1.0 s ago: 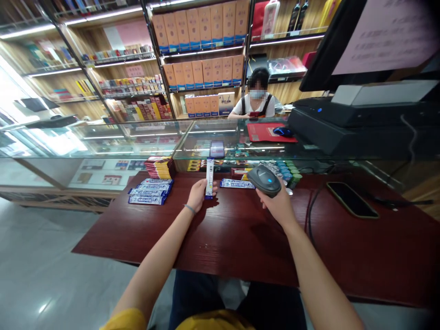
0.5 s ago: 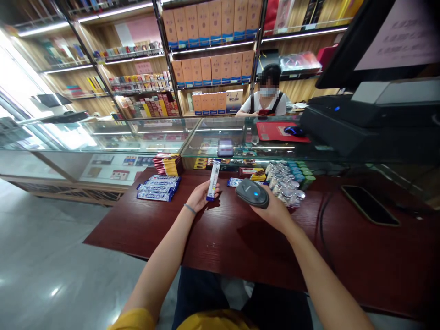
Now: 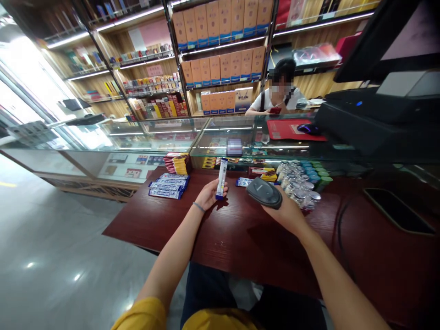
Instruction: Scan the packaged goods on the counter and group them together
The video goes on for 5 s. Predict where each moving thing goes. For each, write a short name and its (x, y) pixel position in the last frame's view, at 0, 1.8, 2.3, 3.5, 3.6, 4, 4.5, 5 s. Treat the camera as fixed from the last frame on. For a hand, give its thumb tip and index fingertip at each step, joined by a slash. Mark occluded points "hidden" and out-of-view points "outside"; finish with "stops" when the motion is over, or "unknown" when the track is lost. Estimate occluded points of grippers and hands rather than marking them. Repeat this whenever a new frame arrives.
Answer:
gray barcode scanner: (264, 193) hidden (270, 190) (291, 180) (288, 181) (276, 186) (260, 195) (262, 194)
blue and white stick packet: (221, 179) (164, 197) stops
blue and white stick packet: (243, 183) (243, 183) (243, 183) (264, 185) (264, 185) (232, 181) (223, 182) (216, 178)
left hand: (219, 180)/(224, 181) (159, 201)/(165, 194) (182, 199)/(187, 191) (254, 188)/(256, 184) (254, 187)/(257, 183) (230, 182)/(232, 179) (221, 182)/(223, 181) (215, 178)/(215, 175)

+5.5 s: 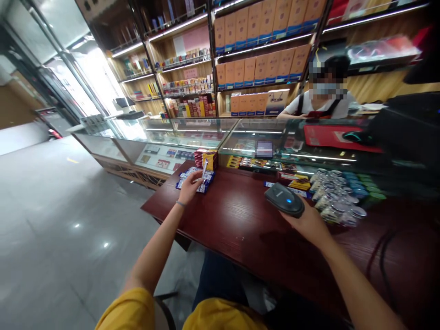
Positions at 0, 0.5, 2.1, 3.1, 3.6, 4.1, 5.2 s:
gray barcode scanner: (285, 200) (283, 200) (327, 189) (306, 196) (297, 200) (298, 199) (293, 200)
blue and white stick packet: (204, 170) (192, 182) hidden hidden hidden hidden hidden
blue and white stick packet: (271, 185) (271, 185) (291, 190) (261, 178) (255, 178) (249, 175) (193, 182)
left hand: (205, 179)/(203, 172) (188, 185)/(194, 182) (281, 191)/(288, 187) (261, 179)/(263, 181) (254, 182)/(256, 182) (250, 177)/(249, 176) (187, 185)/(192, 180)
right hand: (281, 211)/(285, 194) (278, 209)/(282, 195) (315, 197)/(321, 189) unknown

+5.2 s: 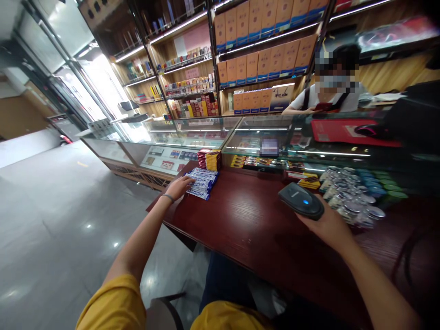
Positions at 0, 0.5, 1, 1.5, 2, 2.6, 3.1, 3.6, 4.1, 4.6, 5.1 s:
gray barcode scanner: (301, 201) (302, 201) (307, 198) (340, 190) (360, 187) (353, 188) (319, 197) (293, 203) (298, 202) (302, 200) (303, 201)
yellow and red snack packet: (302, 177) (302, 177) (302, 177) (302, 177) (302, 177) (303, 176) (263, 175) (259, 170) (254, 171) (228, 153) (212, 152)
left hand: (190, 186)/(196, 182) (191, 186)/(198, 182) (219, 183)/(222, 175) (276, 188)/(283, 181) (294, 189)/(306, 180) (293, 181)/(299, 177) (256, 177)/(255, 176) (254, 179)/(253, 173) (252, 179)/(251, 176) (227, 159)/(224, 159) (205, 155)/(208, 155)
right hand: (297, 211)/(301, 200) (297, 211)/(301, 199) (301, 208)/(306, 195) (326, 198)/(330, 192) (343, 194)/(347, 199) (336, 195)/(340, 196) unknown

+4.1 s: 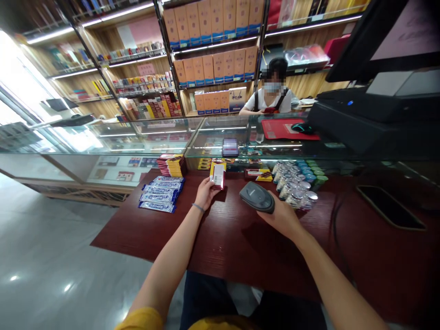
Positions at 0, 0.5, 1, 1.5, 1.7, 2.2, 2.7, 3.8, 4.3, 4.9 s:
gray barcode scanner: (257, 198) (260, 196) (261, 196) (261, 196) (261, 196) (278, 186) (305, 178) (281, 185) (253, 200) (258, 196)
yellow and red snack packet: (217, 174) (188, 159) (171, 158) stops
yellow and red snack packet: (258, 172) (258, 172) (258, 172) (258, 172) (258, 172) (258, 172) (265, 173) (228, 175) (216, 174) (219, 174)
left hand: (217, 182)/(215, 179) (188, 164)/(185, 164) (165, 162)/(168, 162) (169, 167)/(171, 160) (171, 168)/(171, 160) (193, 170)/(191, 158) (261, 186)/(266, 176) (224, 175)/(223, 177) (214, 179)/(212, 179) (215, 176)/(214, 178)
right hand: (258, 210)/(259, 196) (260, 207)/(261, 194) (261, 206)/(261, 195) (261, 206)/(262, 195) (261, 206)/(262, 195) (272, 196)/(275, 185) (294, 187)/(296, 186) (272, 196)/(274, 188) (256, 211)/(257, 199) (259, 208)/(262, 196)

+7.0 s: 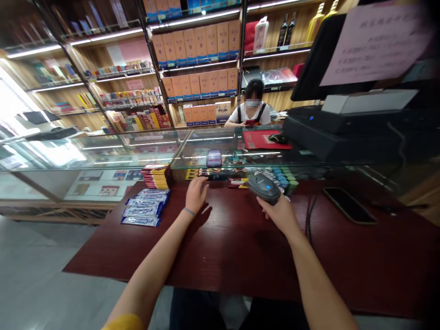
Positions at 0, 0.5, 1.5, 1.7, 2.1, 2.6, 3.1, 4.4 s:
gray barcode scanner: (264, 187) (277, 183) (261, 190) (247, 197) (234, 210) (237, 207) (237, 206) (277, 189)
yellow and red snack packet: (239, 182) (246, 182) (204, 188) (197, 186) (197, 187) (190, 181) (157, 162) (156, 167)
left hand: (209, 186)/(207, 180) (245, 191)/(247, 180) (197, 186)/(201, 190) (192, 187)/(194, 189) (193, 189)/(195, 188) (188, 186)/(187, 185) (151, 167)/(155, 162) (203, 184)/(201, 173)
right hand: (257, 197)/(261, 190) (268, 192)/(271, 191) (253, 199)/(257, 198) (244, 207)/(247, 197) (238, 221)/(236, 208) (240, 217)/(240, 207) (239, 216)/(240, 206) (270, 201)/(273, 185)

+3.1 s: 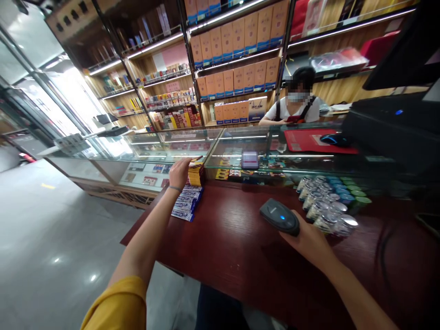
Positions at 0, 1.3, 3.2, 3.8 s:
gray barcode scanner: (279, 216) (342, 205) (288, 222) (290, 226)
left hand: (189, 165)/(193, 160) (240, 187)/(238, 175) (237, 193)/(239, 186) (233, 191)/(236, 184)
right hand: (282, 228)/(282, 217) (331, 220)/(335, 200) (291, 235)/(285, 217) (296, 237)/(291, 227)

